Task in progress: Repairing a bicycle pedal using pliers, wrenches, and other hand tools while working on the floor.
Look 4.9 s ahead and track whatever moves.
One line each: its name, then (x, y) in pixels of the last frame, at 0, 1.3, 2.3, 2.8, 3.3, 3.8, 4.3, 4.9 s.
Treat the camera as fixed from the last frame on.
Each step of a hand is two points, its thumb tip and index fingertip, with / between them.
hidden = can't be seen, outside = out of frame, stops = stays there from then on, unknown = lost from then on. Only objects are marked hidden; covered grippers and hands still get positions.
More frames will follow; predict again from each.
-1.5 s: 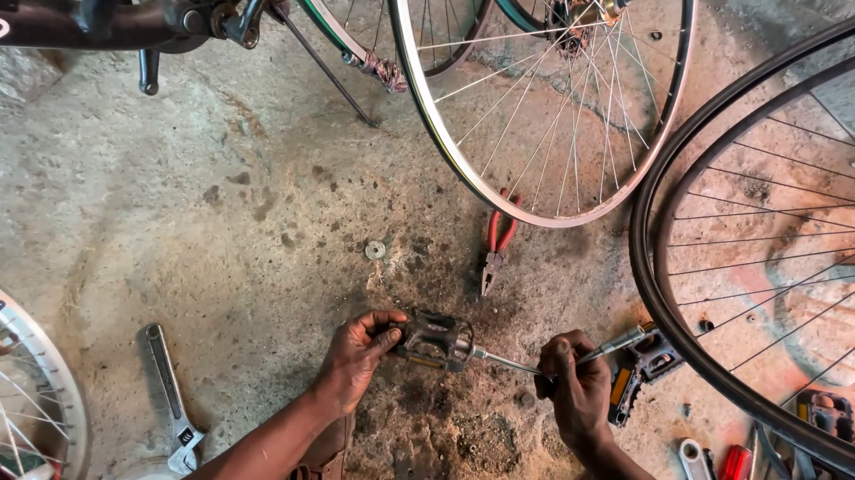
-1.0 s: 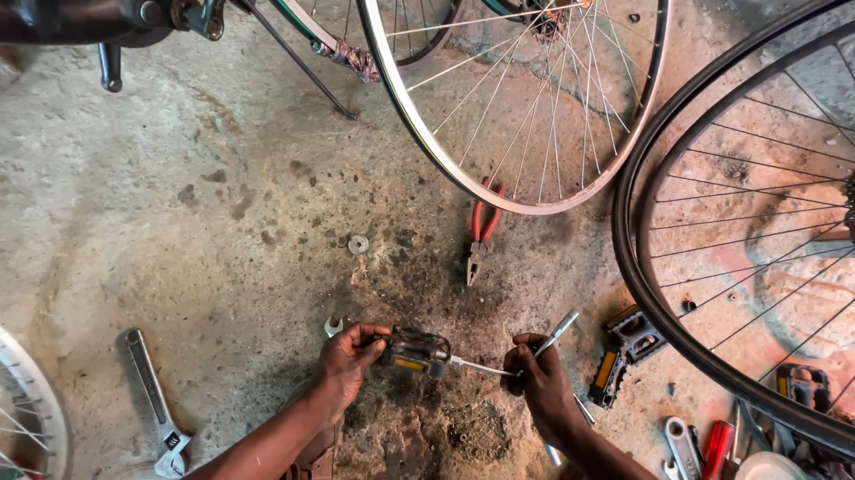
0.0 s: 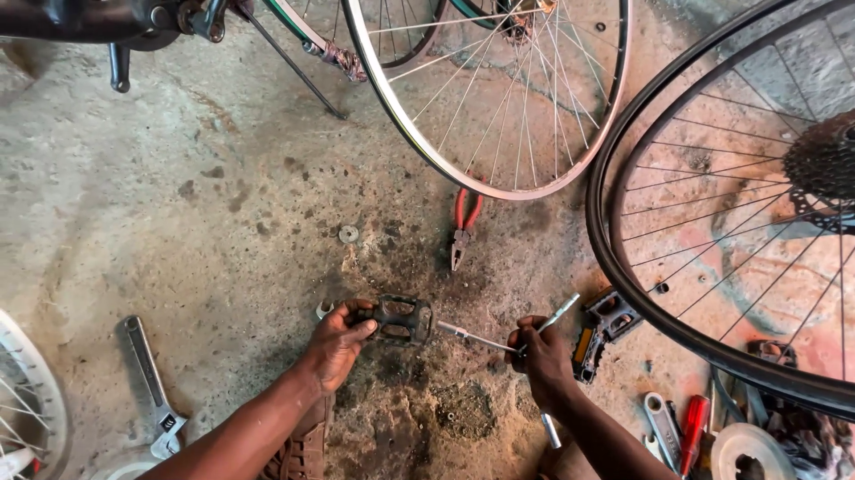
black bicycle pedal: (402, 320) (428, 353) (421, 353) (420, 353) (439, 345) (424, 354) stops
Y-shaped socket wrench: (521, 352) (513, 380) (524, 370) stops
small open-ended spanner: (325, 313) (325, 313) (325, 313) (331, 344) (425, 343) (432, 318) (402, 316) (396, 297)
left hand: (373, 328)/(368, 307) (410, 353)/(407, 329) (395, 324)/(383, 312) (330, 320)/(310, 323) (408, 333)/(399, 334) (390, 340)/(394, 337) (395, 339)/(396, 332) (400, 320)/(391, 321)
right hand: (529, 323)/(519, 322) (514, 363)/(515, 386) (430, 386)/(433, 322) (428, 377)/(441, 327) (424, 369)/(418, 344) (445, 334)/(448, 338) (433, 317)/(441, 325) (386, 288)/(388, 295)

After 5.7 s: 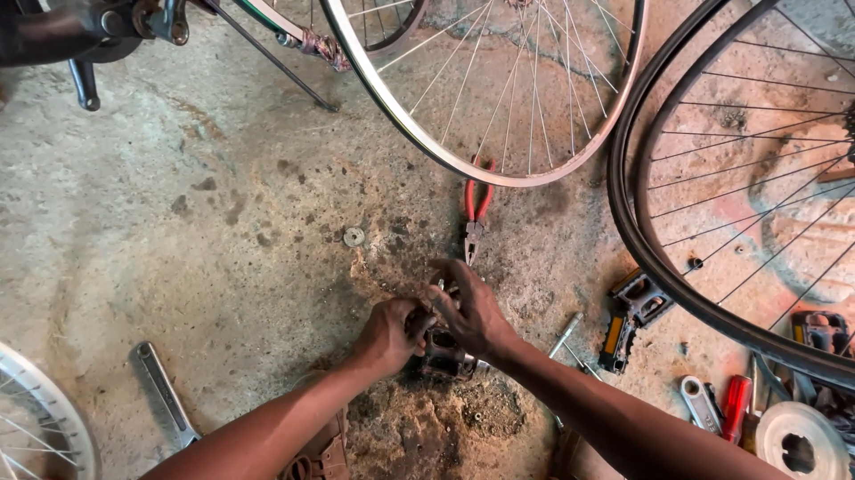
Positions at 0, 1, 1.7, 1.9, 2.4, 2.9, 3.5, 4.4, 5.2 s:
small open-ended spanner: (438, 304) (442, 295) (427, 307) (423, 313) hidden hidden hidden hidden hidden
left hand: (423, 317)/(421, 326) (439, 257)/(447, 279) (424, 240)/(433, 262) (421, 236)/(433, 255) (418, 246)/(436, 264) (414, 245)/(428, 262) (426, 255)/(420, 260) (406, 341)/(396, 354) (403, 399)/(397, 414)
right hand: (426, 289)/(427, 275) (472, 292)/(467, 276) (475, 324)/(480, 304) (445, 379)/(451, 319) (434, 375)/(439, 327) (435, 386)/(439, 335) (434, 394)/(439, 328) (433, 384)/(437, 340) (429, 362)/(430, 326)

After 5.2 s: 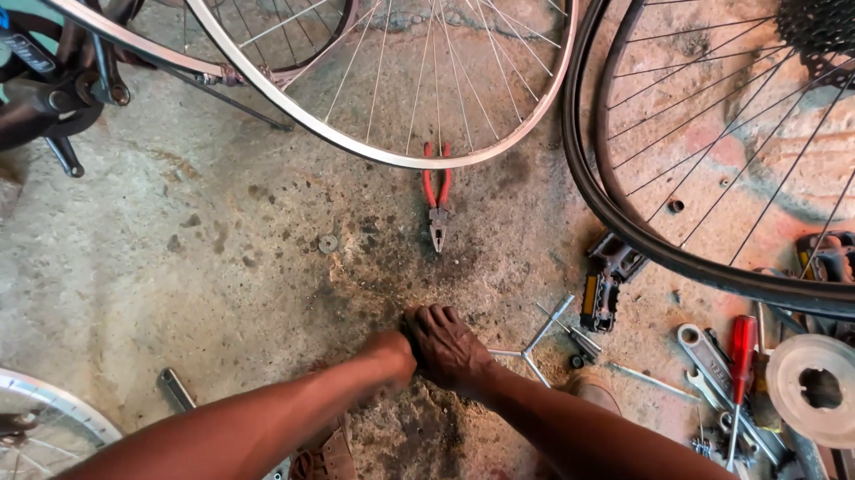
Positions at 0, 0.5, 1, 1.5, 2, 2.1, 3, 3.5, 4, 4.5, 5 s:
black bicycle pedal: (425, 347) (413, 364) (413, 364) (413, 364) (413, 364) (413, 364) (411, 354) (398, 353) (551, 380) (527, 379) (441, 346)
Y-shaped socket wrench: (524, 353) (524, 353) (527, 356) (516, 355) (518, 358) (520, 362) (518, 350) (484, 355) (474, 339) (472, 340) (363, 352)
small open-ended spanner: hidden hidden hidden hidden (360, 310) (407, 318) (517, 345) (505, 331) (584, 331) (550, 335) (472, 318)
left hand: (396, 391)/(392, 406) (417, 362)/(411, 368) (407, 352)/(411, 353) (387, 359)/(411, 374) (369, 320)/(361, 332) (397, 325)/(398, 341) (401, 374)/(398, 387) (407, 376)/(416, 374) (517, 422)/(514, 382) (477, 369)/(481, 373) (394, 345)/(401, 345)
right hand: (409, 354)/(404, 319) (502, 396)/(492, 342) (503, 343)/(507, 320) (492, 292)/(500, 276) (482, 359)/(477, 360) (481, 362)/(463, 370) (509, 363)/(520, 363) (497, 349)/(488, 356) (560, 385)/(582, 339) (542, 383)/(551, 330) (461, 341)/(459, 311)

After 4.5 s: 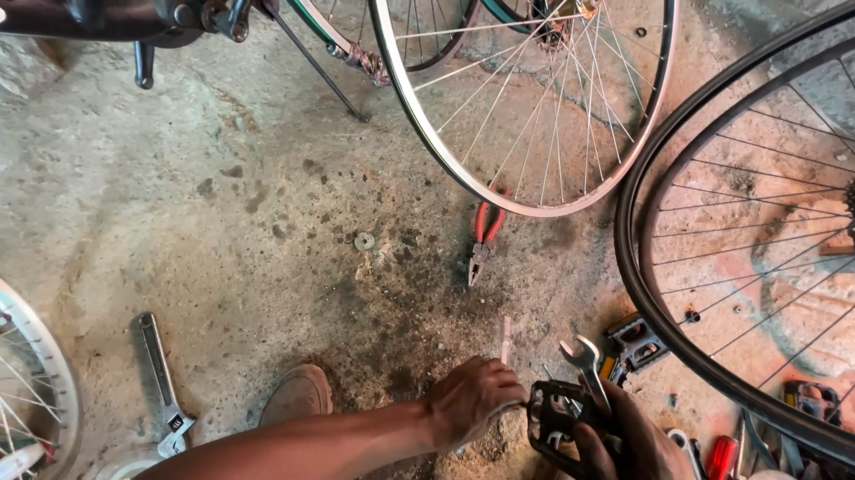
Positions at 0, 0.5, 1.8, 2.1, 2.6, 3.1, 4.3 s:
black bicycle pedal: (566, 424) (467, 371) (472, 370) (471, 370) (471, 367) (468, 368) (470, 361)
Y-shaped socket wrench: (506, 373) (375, 357) stops
small open-ended spanner: (597, 388) (503, 353) (509, 397) (505, 390) (509, 396) (508, 396) (501, 386)
left hand: (507, 403)/(512, 407) (411, 358)/(416, 359) (458, 378)/(489, 342) (463, 387)/(488, 340) (470, 393)/(486, 338) (460, 368)/(485, 341) (459, 362)/(460, 310)
right hand: (583, 431)/(596, 383) (489, 372)/(489, 342) (516, 413)/(497, 422) (511, 400)/(493, 412) (513, 406)/(500, 420) (514, 420)/(504, 414) (485, 405)/(500, 386)

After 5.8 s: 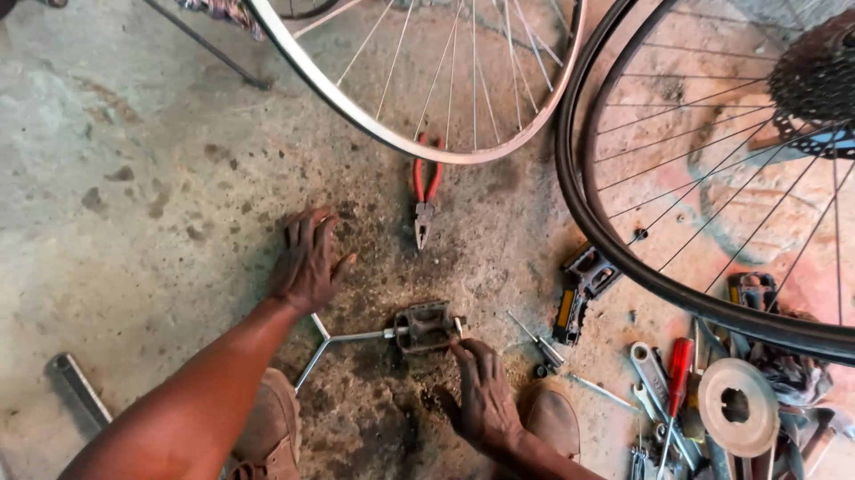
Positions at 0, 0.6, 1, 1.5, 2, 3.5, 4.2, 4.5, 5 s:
black bicycle pedal: (422, 329) (427, 337) (428, 338) (440, 348) (434, 335) (422, 341) (420, 338) stops
small open-ended spanner: (462, 344) (487, 378) (495, 370) (476, 336) (473, 328) (462, 322) (459, 319) (480, 339) (467, 354)
left hand: (354, 261)/(336, 221) (442, 375)/(429, 300) (451, 364)/(435, 304) (460, 374)/(440, 310) (337, 359)/(365, 340) (368, 349)/(375, 339) (411, 363)/(405, 304) stops
right hand: (434, 394)/(455, 347) (491, 394)/(494, 383) (492, 376)/(496, 368) (465, 345)/(463, 330) (462, 345)/(460, 333) (453, 331)/(459, 351) (460, 323)/(452, 342) (483, 345)/(467, 349) (470, 363)/(457, 380)

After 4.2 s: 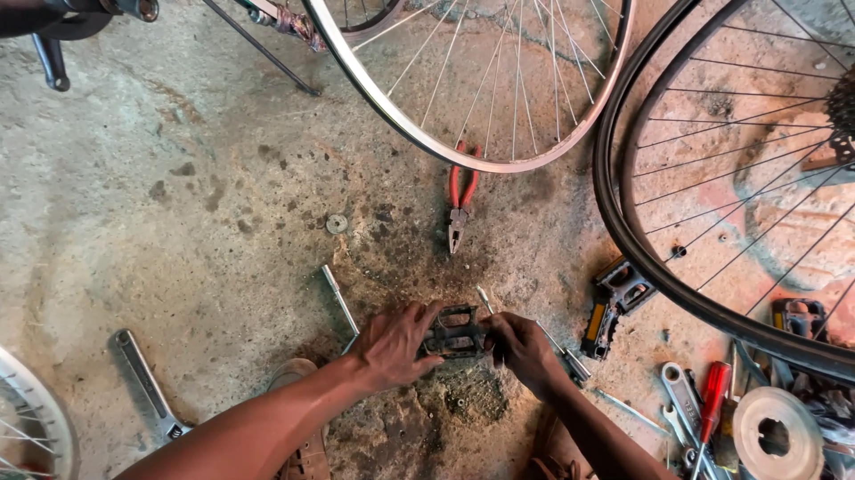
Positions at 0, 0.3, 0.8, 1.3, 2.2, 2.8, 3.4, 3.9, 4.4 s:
black bicycle pedal: (453, 332) (452, 330) (452, 329) (452, 331) (449, 327) (434, 321) (444, 329) stops
small open-ended spanner: (493, 316) (513, 338) (499, 352) (493, 351) (489, 343) (483, 337) (481, 347) (480, 337) hidden
left hand: (444, 356)/(441, 297) (446, 353)/(439, 294) (446, 353)/(435, 299) (446, 356)/(437, 297) (442, 357)/(436, 295) (461, 286)/(444, 287) (470, 304)/(461, 305) stops
right hand: (494, 320)/(485, 339) (516, 343)/(499, 346) (502, 360)/(487, 376) (496, 355)/(479, 368) (478, 365)/(475, 358) (470, 362)/(458, 368) (449, 378)/(450, 378) (460, 353)/(459, 359) (443, 312)/(436, 329)

